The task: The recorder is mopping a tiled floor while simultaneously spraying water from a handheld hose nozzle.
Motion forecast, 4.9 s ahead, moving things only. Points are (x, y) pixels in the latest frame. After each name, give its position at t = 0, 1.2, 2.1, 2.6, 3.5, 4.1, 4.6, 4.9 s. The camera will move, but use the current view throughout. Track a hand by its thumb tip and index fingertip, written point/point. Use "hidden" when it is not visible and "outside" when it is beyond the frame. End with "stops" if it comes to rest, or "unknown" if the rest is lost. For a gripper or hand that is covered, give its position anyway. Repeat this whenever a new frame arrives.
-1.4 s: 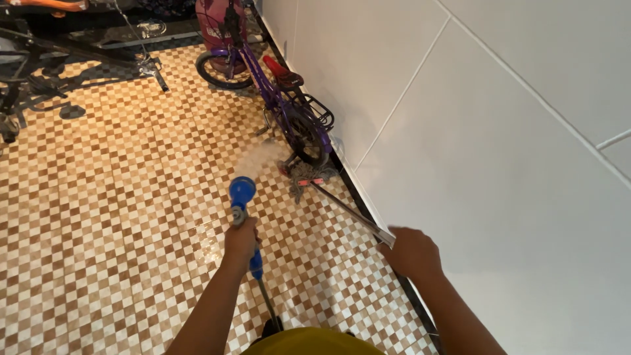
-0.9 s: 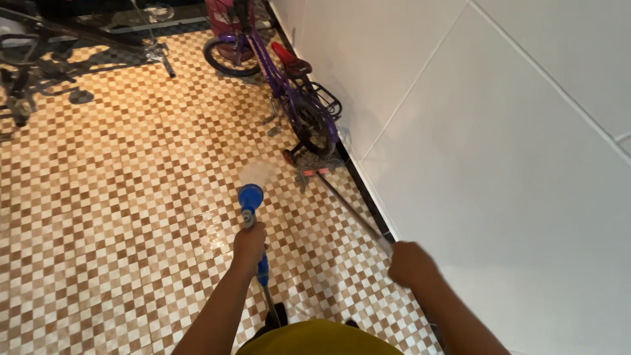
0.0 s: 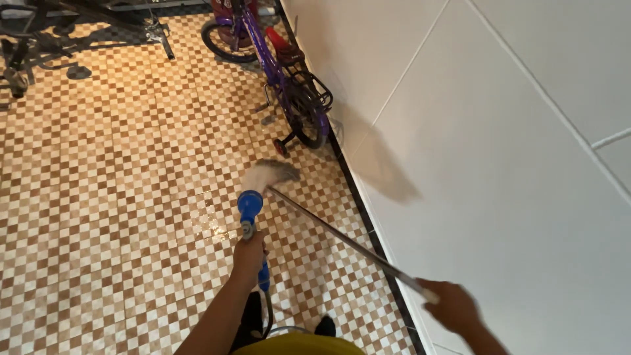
blue spray nozzle with hose: (248, 219) (143, 116) outside outside outside outside outside outside
string mop with metal handle: (335, 233) (234, 159) (169, 49) outside outside outside outside outside
left hand: (262, 233)/(264, 243) (170, 131)/(175, 141) outside outside outside outside outside outside
right hand: (419, 306)/(414, 280) (282, 209)/(288, 201) outside/(171, 3) outside outside outside outside outside

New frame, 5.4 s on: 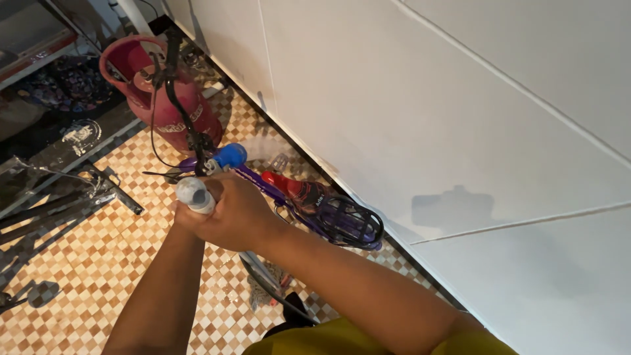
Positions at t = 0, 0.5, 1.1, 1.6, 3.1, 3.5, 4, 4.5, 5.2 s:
blue spray nozzle with hose: (225, 160) (235, 167) (246, 176) (243, 165) (237, 142) (205, 141) (195, 131) (201, 136) (202, 189)
string mop with metal handle: (252, 264) (259, 268) (262, 272) (265, 266) (265, 254) (266, 253) (272, 251) (271, 256) (299, 339)
left hand: (208, 183)/(219, 181) (223, 204)/(232, 206) (244, 202)/(245, 207) (259, 185)/(255, 191) (246, 173)/(251, 167) (220, 151)/(225, 158) (211, 141)/(212, 148) (216, 148)/(217, 157) (219, 202)/(221, 211)
right hand: (177, 217)/(180, 200) (180, 225)/(183, 206) (182, 228)/(183, 204) (192, 221)/(191, 199) (206, 207)/(211, 190) (206, 205)/(207, 196) (211, 204)/(213, 194) (209, 208)/(213, 198) (248, 290)/(267, 287)

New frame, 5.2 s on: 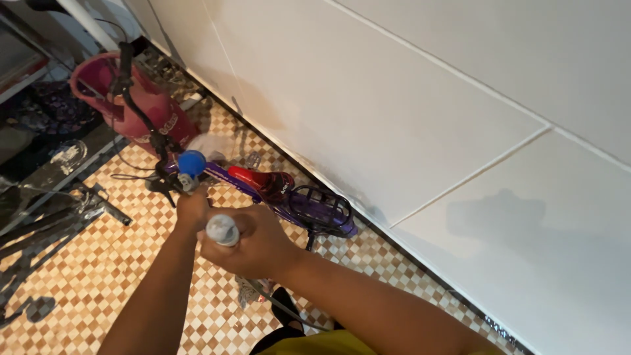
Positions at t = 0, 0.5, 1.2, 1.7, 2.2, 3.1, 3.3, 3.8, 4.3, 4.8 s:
blue spray nozzle with hose: (189, 172) (157, 297) outside outside outside outside outside outside outside outside
string mop with metal handle: (246, 287) outside outside outside outside (221, 343) (199, 292) (185, 259) (187, 229) (189, 230)
left hand: (205, 183)/(208, 192) (178, 299)/(181, 308) outside outside outside outside outside outside outside outside
right hand: (199, 242)/(220, 242) outside outside outside unknown

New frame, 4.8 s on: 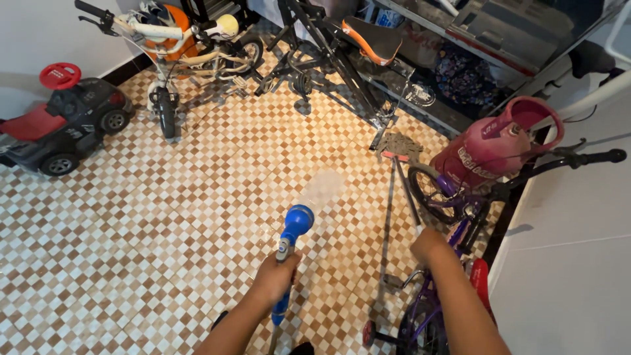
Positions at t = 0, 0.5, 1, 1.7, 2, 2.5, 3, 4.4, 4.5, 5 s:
blue spray nozzle with hose: (287, 243) (291, 243) (284, 228) (281, 225) (267, 224) (249, 212) (245, 224) (215, 235) (212, 234) (206, 234)
string mop with metal handle: (406, 189) (389, 192) (382, 196) (365, 238) (353, 178) (340, 244) (339, 210) (306, 187) (283, 165) (302, 196)
left hand: (298, 253)/(297, 269) (302, 254)/(298, 269) (293, 241)/(289, 256) (288, 238)/(285, 252) (278, 237)/(277, 248) (264, 219)/(265, 227) (260, 230)/(262, 240) (234, 236)/(238, 239) (231, 235)/(235, 243) (225, 234)/(230, 242)
right hand: (420, 236)/(424, 233) (399, 253)/(405, 246) (377, 281)/(391, 254) (407, 349)/(406, 311) (364, 258)/(369, 230) outside/(416, 305) (398, 304)/(402, 272) (376, 259)/(370, 233) (341, 228)/(333, 204) (385, 267)/(368, 237)

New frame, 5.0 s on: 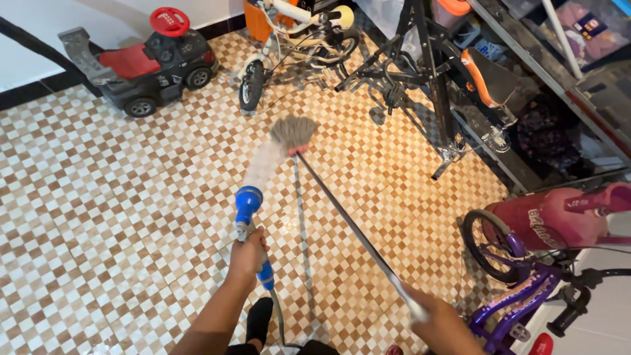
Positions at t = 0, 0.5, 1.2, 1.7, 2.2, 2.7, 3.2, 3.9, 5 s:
blue spray nozzle with hose: (244, 223) (244, 235) (302, 227) (285, 238) (158, 251) (168, 239) (129, 255) (169, 249) outside
string mop with metal handle: (345, 215) (324, 162) (351, 268) (368, 298) (235, 164) (257, 224) (246, 205) (223, 176) outside
left hand: (260, 230)/(262, 238) (258, 243)/(261, 256) (315, 240)/(314, 247) (299, 247)/(297, 258) (181, 257)/(184, 266) (185, 244)/(188, 252) (156, 257)/(160, 263) (190, 255)/(192, 264) outside
right hand: (411, 321)/(401, 282) (357, 232)/(359, 208) outside/(406, 343) outside (291, 236)/(287, 211) (352, 328)/(333, 285) (343, 266)/(339, 240) (311, 232)/(312, 226) outside

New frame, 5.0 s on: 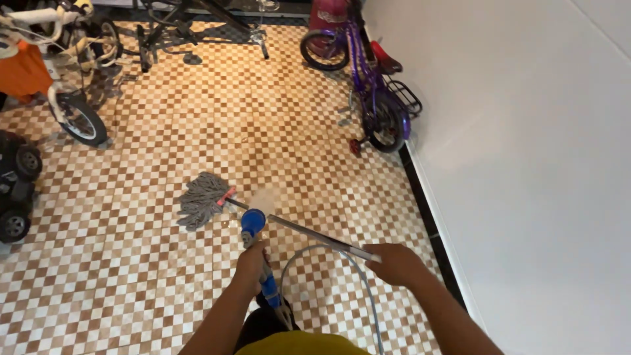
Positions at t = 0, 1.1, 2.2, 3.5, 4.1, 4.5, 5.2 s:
blue spray nozzle with hose: (249, 237) (239, 271) (221, 181) (247, 129) (262, 123) (275, 132) (293, 139)
string mop with metal handle: (291, 226) (282, 270) (274, 158) (327, 120) (328, 119) (301, 135) (298, 162)
left hand: (266, 243)/(267, 251) (256, 280)/(256, 294) (233, 187)/(230, 199) (258, 133)/(258, 145) (275, 130)/(273, 138) (283, 135)/(280, 148) (297, 149)/(298, 151)
right hand: (368, 263)/(366, 247) (280, 343)/(289, 340) (273, 209)/(276, 212) (334, 176)/(334, 181) (330, 173)/(329, 177) (288, 168)/(285, 184) (313, 113)/(300, 130)

